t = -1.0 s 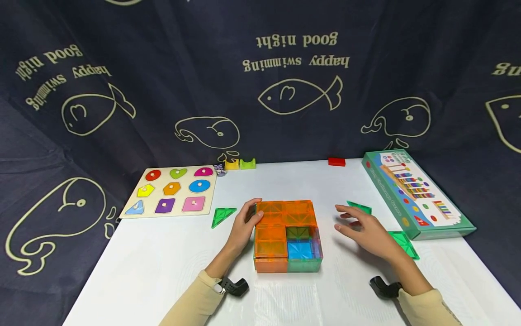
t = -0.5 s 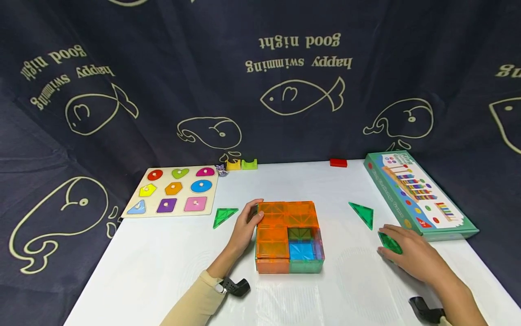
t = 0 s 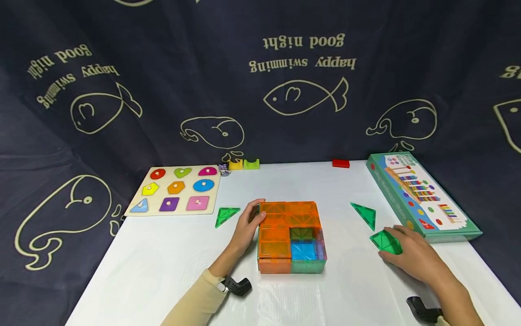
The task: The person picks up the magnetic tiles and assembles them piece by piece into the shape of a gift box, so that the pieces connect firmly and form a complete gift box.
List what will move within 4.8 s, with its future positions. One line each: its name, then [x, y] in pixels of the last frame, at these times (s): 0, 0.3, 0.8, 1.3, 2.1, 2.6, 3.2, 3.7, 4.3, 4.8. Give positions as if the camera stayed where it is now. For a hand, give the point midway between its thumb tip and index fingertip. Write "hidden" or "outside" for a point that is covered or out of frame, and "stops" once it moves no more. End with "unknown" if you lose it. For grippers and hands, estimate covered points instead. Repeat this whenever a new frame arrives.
green square magnetic tile: [388, 242] [381, 240] [352, 233] [322, 243] [307, 244] stops
green triangular magnetic tile: [366, 215] [366, 215] [366, 215] [366, 215] [366, 215] [366, 215] [366, 213] [363, 209] [317, 207] [302, 220]
right hand: [384, 244] [380, 241] [349, 234] [318, 244] [302, 246] [318, 223] [370, 209] [362, 208] [320, 208] [300, 219]

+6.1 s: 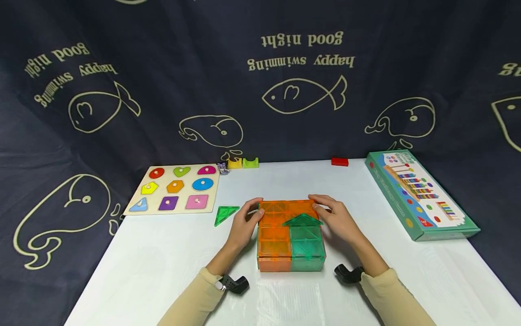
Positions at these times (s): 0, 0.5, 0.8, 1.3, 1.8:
green triangular magnetic tile: [224, 213] [225, 210] [225, 212] [227, 212] [238, 205]
left hand: [262, 205] [227, 208] [227, 212] [231, 212] [241, 206]

